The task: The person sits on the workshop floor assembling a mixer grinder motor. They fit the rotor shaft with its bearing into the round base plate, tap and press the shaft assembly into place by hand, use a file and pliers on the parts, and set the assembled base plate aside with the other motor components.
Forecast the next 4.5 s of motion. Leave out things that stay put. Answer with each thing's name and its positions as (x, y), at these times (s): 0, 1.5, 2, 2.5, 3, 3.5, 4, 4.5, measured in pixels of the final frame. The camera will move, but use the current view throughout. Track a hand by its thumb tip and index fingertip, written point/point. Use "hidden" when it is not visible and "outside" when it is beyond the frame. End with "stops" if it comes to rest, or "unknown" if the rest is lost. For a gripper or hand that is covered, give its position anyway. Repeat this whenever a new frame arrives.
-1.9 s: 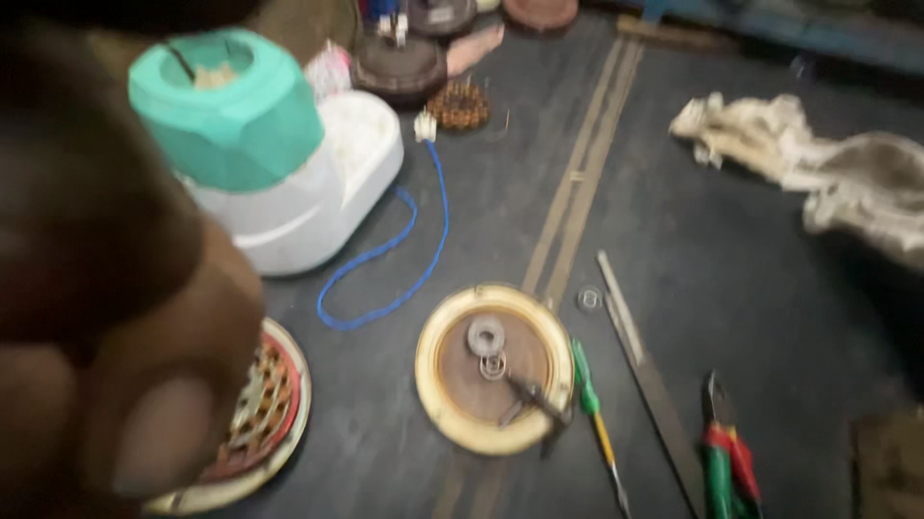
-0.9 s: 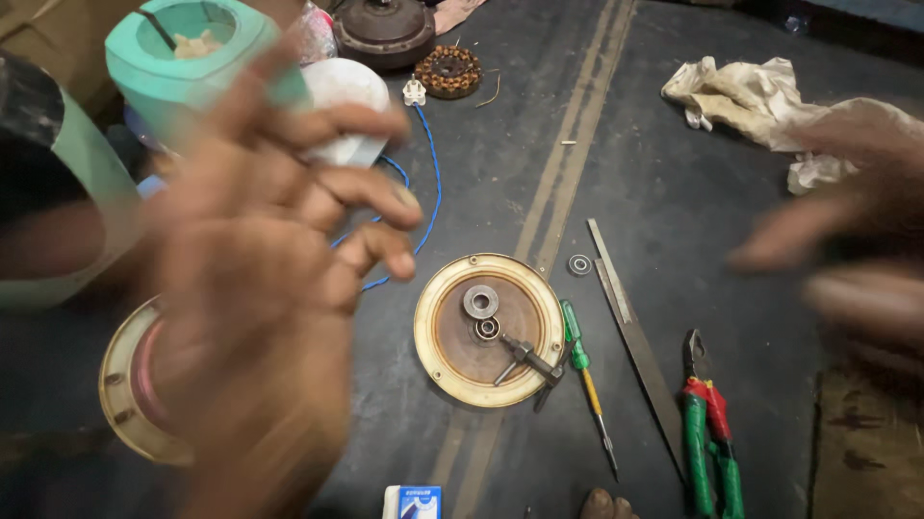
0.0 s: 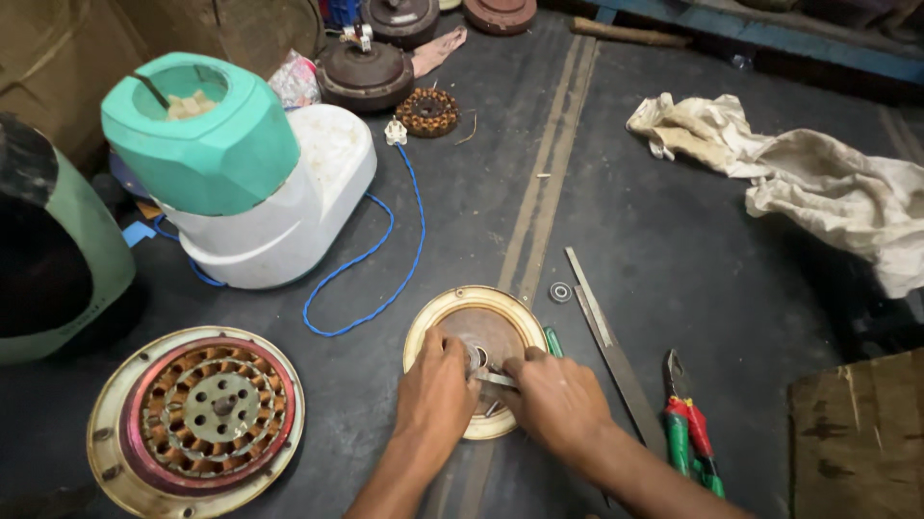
T-handled threaded steel shaft: hidden (508, 350) (506, 348) (504, 339) (504, 336) (496, 333) (500, 335) (506, 340)
thin flat metal strip: (498, 379) hidden hidden (582, 406) (586, 365) hidden hidden hidden
left hand: (476, 381)/(461, 360) (497, 353)/(500, 335) (496, 343)/(501, 328) (496, 340)/(497, 325) (495, 338)/(500, 324) (489, 336)/(494, 318) (492, 334)/(500, 320) (498, 338)/(506, 323)
right hand: (505, 392)/(514, 378) (551, 347)/(540, 347) (556, 339)/(562, 325) (544, 354)/(537, 357) (549, 364)/(536, 369) (545, 357)/(552, 341) (534, 369)/(547, 333) (516, 376)/(540, 326)

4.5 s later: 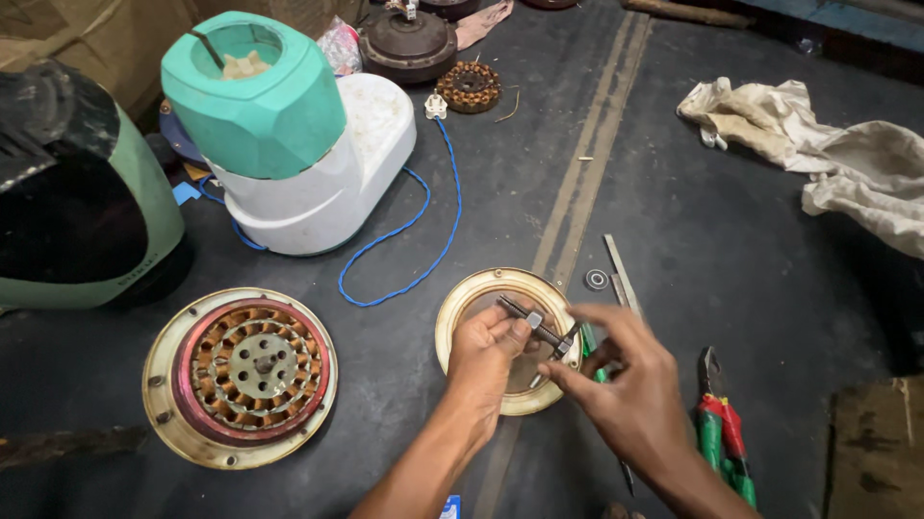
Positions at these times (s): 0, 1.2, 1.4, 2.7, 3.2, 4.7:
T-handled threaded steel shaft: (536, 324) (505, 313) (511, 313) (523, 308) (525, 303) (528, 311)
thin flat metal strip: hidden (607, 356) (633, 347) (631, 371) (648, 353) (648, 351)
left hand: (526, 321)/(536, 308) (495, 303)/(510, 303) (520, 315)/(517, 305) (535, 325)/(535, 304) (531, 320)/(534, 300) (535, 329)/(537, 312)
right hand: (545, 360)/(572, 313) (606, 355)/(599, 347) (625, 345)/(624, 335) (616, 369)/(615, 358) (631, 351)/(635, 336) (649, 352)/(638, 331)

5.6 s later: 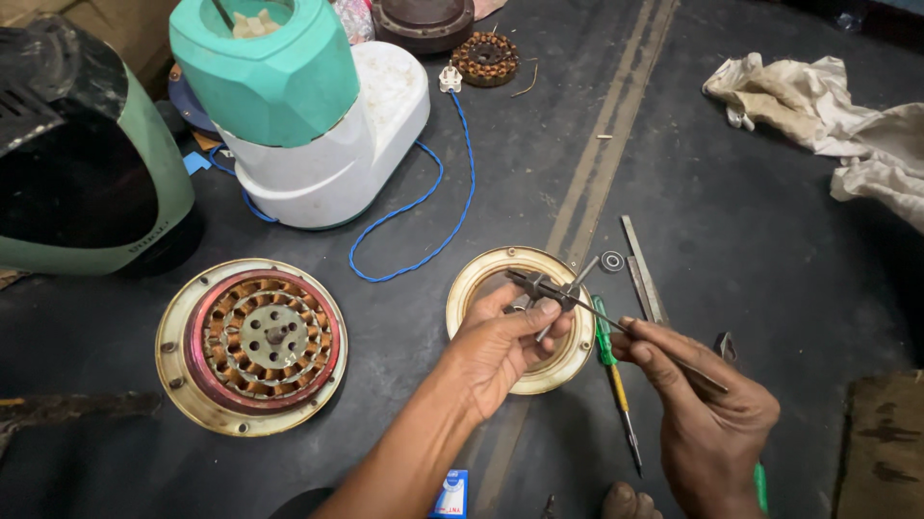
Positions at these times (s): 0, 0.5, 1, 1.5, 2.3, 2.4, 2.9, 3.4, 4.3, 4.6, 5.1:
T-handled threaded steel shaft: (541, 287) (542, 284) (538, 293) (542, 291) (541, 296) (534, 293) (653, 339) (649, 372) (640, 339) (624, 333) (558, 312)
thick steel collar: hidden hidden hidden hidden hidden hidden (500, 312) (538, 303) (595, 339) (571, 331) (544, 321)
thin flat metal strip: (650, 343) (639, 339) (609, 346) (613, 339) (603, 339) (617, 343) (687, 368) (763, 394) (754, 383) (716, 342) hidden
left hand: (552, 305)/(551, 292) (562, 307)/(557, 284) (558, 307)/(550, 282) (563, 308)/(563, 291) (555, 306)/(564, 301) (541, 291)/(553, 292) (537, 340)/(548, 318) (551, 330)/(535, 292) (585, 362)/(604, 274) (590, 367)/(605, 273) (477, 301)/(463, 298)
right hand: (644, 353)/(640, 325) (617, 345)/(613, 317) (621, 357)/(606, 344) (616, 350)/(602, 336) (611, 342)/(600, 333) (627, 319)/(609, 303) (658, 326)/(647, 325) (648, 358)/(641, 351) (618, 343)/(616, 328) (587, 338)/(593, 309) (547, 300)/(543, 296)

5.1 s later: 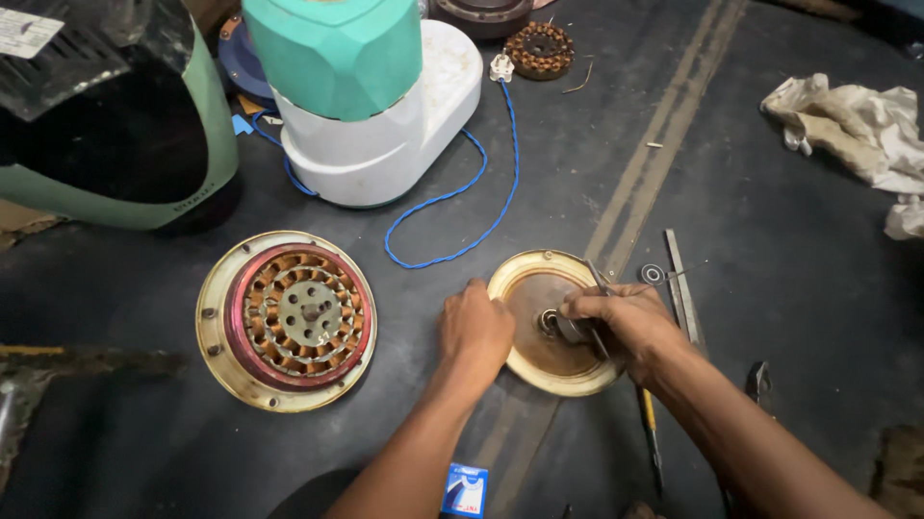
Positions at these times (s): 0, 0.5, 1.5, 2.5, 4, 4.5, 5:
T-handled threaded steel shaft: (585, 320) (594, 299) (574, 315) (568, 309) stops
thick steel collar: (569, 327) (577, 311) hidden (555, 329) stops
long flat metal file: (684, 317) (684, 317) (684, 317) (695, 276) (629, 299) (625, 294) (637, 286)
left hand: (501, 299)/(486, 294) (528, 289)/(518, 289) (573, 321)/(581, 295) stops
right hand: (575, 306)/(571, 301) (585, 304)/(577, 293) (690, 426)/(730, 410) (718, 393)/(717, 338) (741, 417)/(693, 318) (744, 408)/(711, 322) (739, 405)/(705, 312)

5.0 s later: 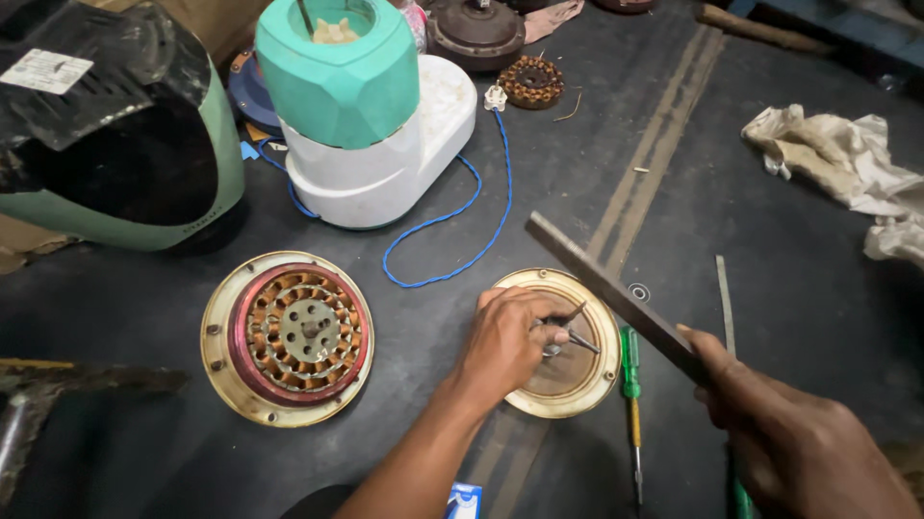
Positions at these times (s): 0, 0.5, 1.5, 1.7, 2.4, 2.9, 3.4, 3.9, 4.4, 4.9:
long flat metal file: (622, 303) (607, 320) (677, 294) (597, 328) (608, 319) (612, 320) (610, 323) (677, 307) (729, 373) (729, 373)
left hand: (565, 335)/(569, 313) (563, 334)/(568, 311) (571, 346)/(574, 316) (569, 343)/(571, 317) (571, 343)/(573, 319) (571, 341)/(572, 315) (570, 343)/(573, 318) (560, 347)/(571, 318) (552, 344)/(561, 306) (548, 324)/(551, 301)
right hand: (731, 422)/(694, 330) (720, 423)/(679, 343) (737, 403)/(735, 335) (721, 439)/(677, 363) (712, 426)/(674, 349) (703, 422)/(677, 348) (705, 427)/(676, 358) (718, 396)/(720, 353) (588, 384)/(626, 306) (548, 391)/(585, 337)

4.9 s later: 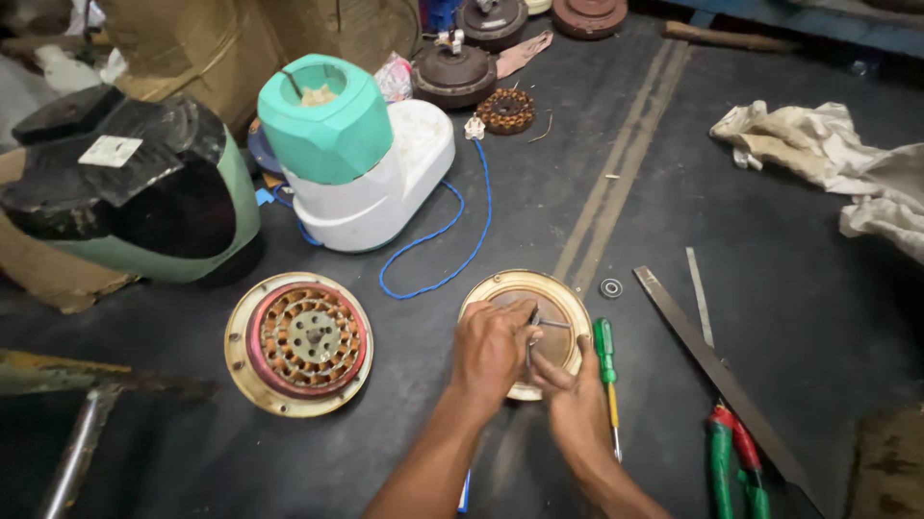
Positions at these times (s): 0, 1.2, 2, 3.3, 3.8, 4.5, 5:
round cream metal cover plate: (525, 334) (532, 326) (542, 316) (542, 312) (540, 307) (537, 310) (540, 300)
T-handled threaded steel shaft: (534, 323) (558, 309) (552, 305) (554, 310) (556, 303) (547, 314) (553, 294)
left hand: (533, 323)/(535, 302) (556, 355)/(477, 288) (556, 356)/(478, 277) (560, 358)/(483, 275) (555, 344)/(482, 268) (550, 363)/(477, 276) (547, 344)/(481, 264)
right hand: (547, 391)/(580, 337) (538, 317)/(565, 315) (567, 305)/(518, 262) (607, 304)/(624, 252) (539, 311)/(545, 283) (564, 325)/(598, 279) (524, 297)/(536, 282)

